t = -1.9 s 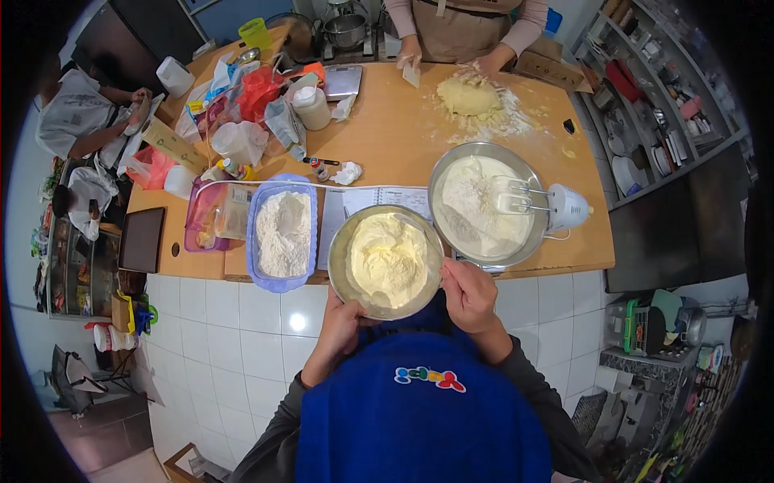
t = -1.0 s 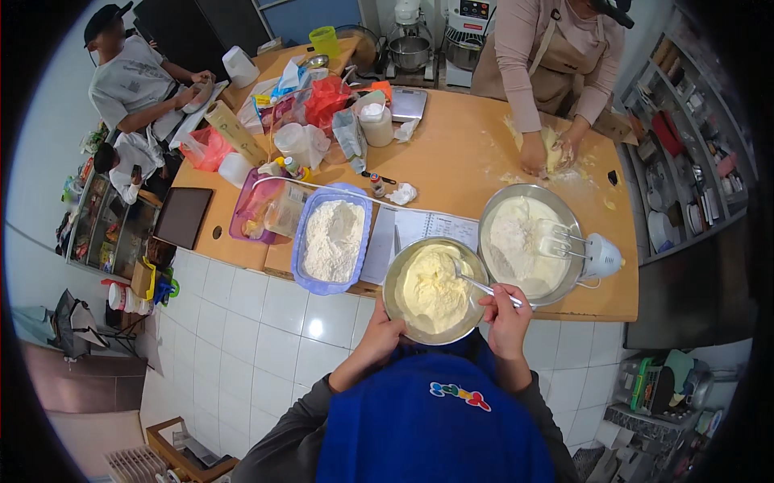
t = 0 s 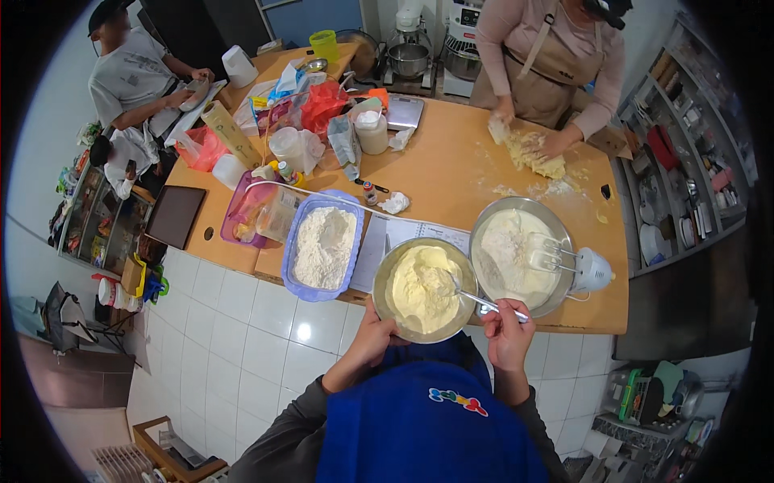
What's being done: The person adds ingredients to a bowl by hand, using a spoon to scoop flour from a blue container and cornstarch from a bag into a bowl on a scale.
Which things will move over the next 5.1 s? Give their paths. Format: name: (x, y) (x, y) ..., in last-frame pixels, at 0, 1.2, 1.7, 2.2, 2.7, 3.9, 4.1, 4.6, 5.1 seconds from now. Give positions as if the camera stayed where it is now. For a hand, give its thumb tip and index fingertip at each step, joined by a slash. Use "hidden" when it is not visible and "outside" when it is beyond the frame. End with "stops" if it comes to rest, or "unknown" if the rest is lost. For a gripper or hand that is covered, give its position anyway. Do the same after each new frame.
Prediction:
small steel bowl of pale yellow powder: (424, 290) (440, 284) (402, 286) (399, 285) (397, 284) (390, 291) stops
metal spoon: (479, 299) (561, 269) (567, 274) (567, 279) (564, 286) (569, 286) (569, 288) stops
left hand: (397, 326)/(389, 292) (430, 336)/(413, 300) (402, 339)/(386, 306) (398, 338)/(391, 308) (398, 337)/(391, 309) (393, 343)/(384, 314) stops
right hand: (505, 301)/(500, 301) (588, 269)/(583, 270) (590, 274)/(585, 276) (590, 281)/(585, 282) (585, 289)/(580, 287) (591, 293)/(587, 291) (591, 294)/(586, 293) (587, 295)/(582, 293) (585, 293)/(580, 292)

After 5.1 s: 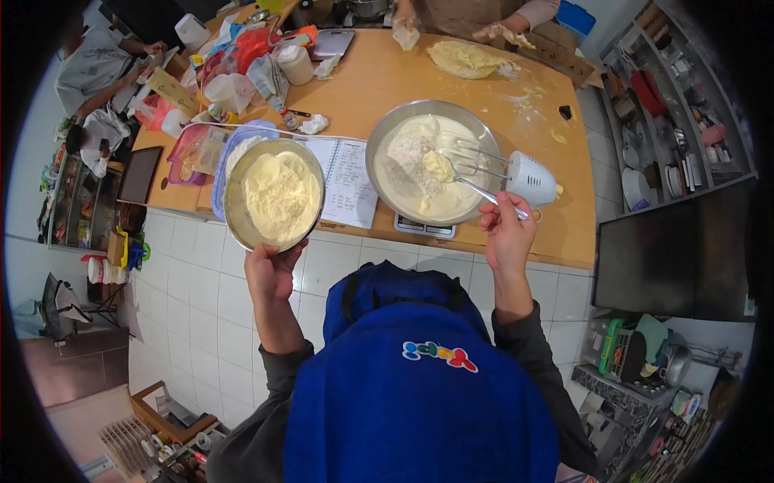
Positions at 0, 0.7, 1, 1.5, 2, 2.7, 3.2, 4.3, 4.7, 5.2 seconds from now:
small steel bowl of pale yellow powder: (273, 194) (276, 195) (277, 198) (279, 196) (285, 195) (294, 193) (306, 193) (336, 199) (314, 195) (312, 196)
metal spoon: (474, 187) (473, 187) (473, 186) (472, 185) (474, 183) (455, 187) (473, 146) (465, 174) (465, 190) (462, 190)
left hand: (274, 246)/(276, 222) (275, 246)/(278, 223) (277, 247)/(279, 225) (279, 247)/(282, 223) (283, 246)/(286, 222) (289, 245)/(292, 221) (298, 247)/(295, 217) (323, 252)/(316, 220) (306, 248)/(302, 217) (305, 248)/(301, 217)

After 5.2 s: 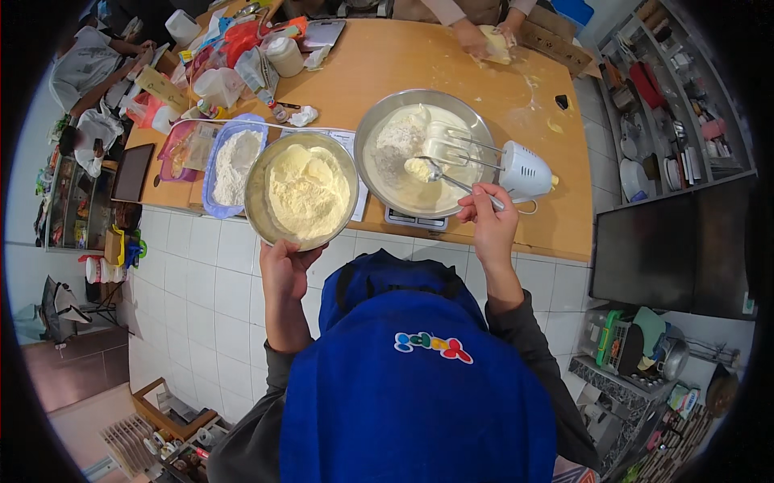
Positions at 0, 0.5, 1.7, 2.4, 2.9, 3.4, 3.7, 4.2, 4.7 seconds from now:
small steel bowl of pale yellow powder: (301, 191) (301, 191) (326, 195) (307, 186) (309, 100) (327, 83) (323, 89) (316, 91) (304, 86)
metal spoon: (455, 182) (461, 180) (361, 171) (329, 182) (308, 115) (333, 95) (328, 100) (325, 101) (314, 93)
left hand: (295, 244)/(290, 213) (294, 243)/(289, 212) (316, 248)/(307, 218) (298, 237)/(291, 209) (301, 134)/(307, 120) (329, 105)/(330, 100) (326, 108)/(325, 104) (321, 110)/(322, 112) (286, 95)/(285, 94)
right hand: (477, 188)/(473, 188) (487, 186)/(482, 184) (397, 208)/(393, 190) (347, 234)/(340, 200) (369, 208)/(391, 170) (384, 235)/(396, 217) (380, 232)/(392, 217) (372, 226)/(383, 209) (361, 213)/(368, 198)

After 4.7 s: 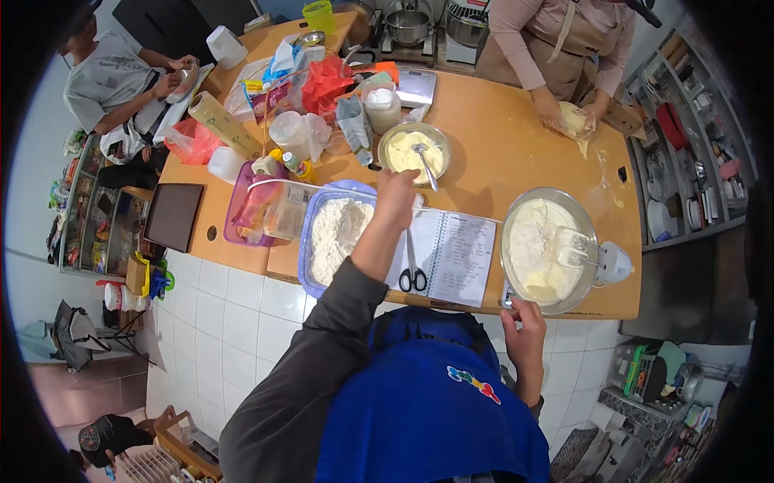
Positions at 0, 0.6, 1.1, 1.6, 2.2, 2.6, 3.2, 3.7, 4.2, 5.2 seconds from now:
red plastic bag: (327, 86) (327, 86) (327, 86) (327, 86) (327, 86) (323, 70) (318, 71) (327, 73) (323, 78) (315, 80)
orange printed pouch: (385, 71) (385, 71) (385, 71) (385, 71) (385, 71) (385, 71) (383, 80) (361, 71) (348, 63) (331, 45)
left hand: (414, 172)/(404, 166) (307, 206)/(294, 199) (322, 239)/(316, 235) (301, 224)/(287, 213) (333, 96)/(326, 60) (329, 80)/(330, 73) (306, 64)/(310, 60) (316, 66)/(317, 62) (309, 64)/(308, 64) (299, 64)/(297, 64)
right hand: (507, 314)/(515, 301) (493, 310)/(498, 301) (481, 308)/(489, 304) (436, 223)/(439, 211) (406, 78)/(410, 81) (411, 88)/(414, 94) (399, 74)/(401, 75) (371, 64)/(372, 65) (360, 54)/(359, 54) (336, 23)/(335, 24)

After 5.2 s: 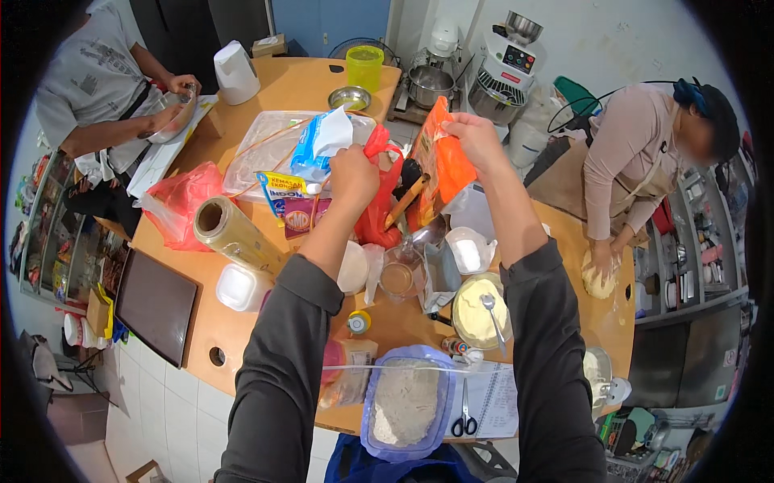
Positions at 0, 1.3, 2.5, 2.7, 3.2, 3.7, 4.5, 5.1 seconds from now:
red plastic bag: (380, 187) (389, 198) (398, 204) stops
orange printed pouch: (439, 165) (521, 163) (548, 427) (536, 442) (517, 462) (493, 477) outside outside
left hand: (365, 161)/(360, 158) (381, 190)/(357, 169) (449, 412)/(467, 384) (439, 432)/(455, 408) (431, 446)/(443, 432) (411, 431)/(433, 412) (388, 440)/(404, 431) (405, 456)/(430, 445)
right hand: (444, 124)/(439, 124) (546, 103)/(540, 101) (603, 447)/(612, 432) (593, 447)/(602, 438) (565, 466)/(572, 454) outside outside outside

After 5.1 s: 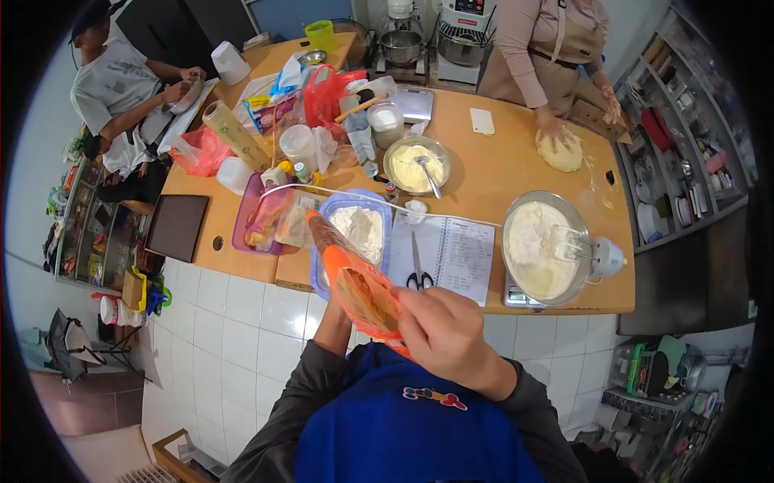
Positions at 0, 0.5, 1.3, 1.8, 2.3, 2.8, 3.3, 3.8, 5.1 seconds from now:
orange printed pouch: (360, 290) (393, 272) (427, 288) (435, 274) (397, 257) (377, 281) (312, 278) (259, 285) (255, 257)
left hand: (328, 264)/(353, 256) (331, 250)/(362, 239) (358, 253)/(384, 252) (343, 245)/(371, 242) (319, 245)/(354, 221) (390, 238)/(412, 235) (354, 236)/(376, 238) (309, 246)/(330, 248) (267, 203)/(288, 206)
right hand: (407, 307)/(403, 291) (462, 299)/(458, 279) (485, 317)/(467, 312) (490, 280)/(471, 273) (472, 251)/(448, 243) (449, 286)/(426, 267) (334, 330)/(330, 293) (266, 343)/(268, 335) (214, 360)/(215, 332)

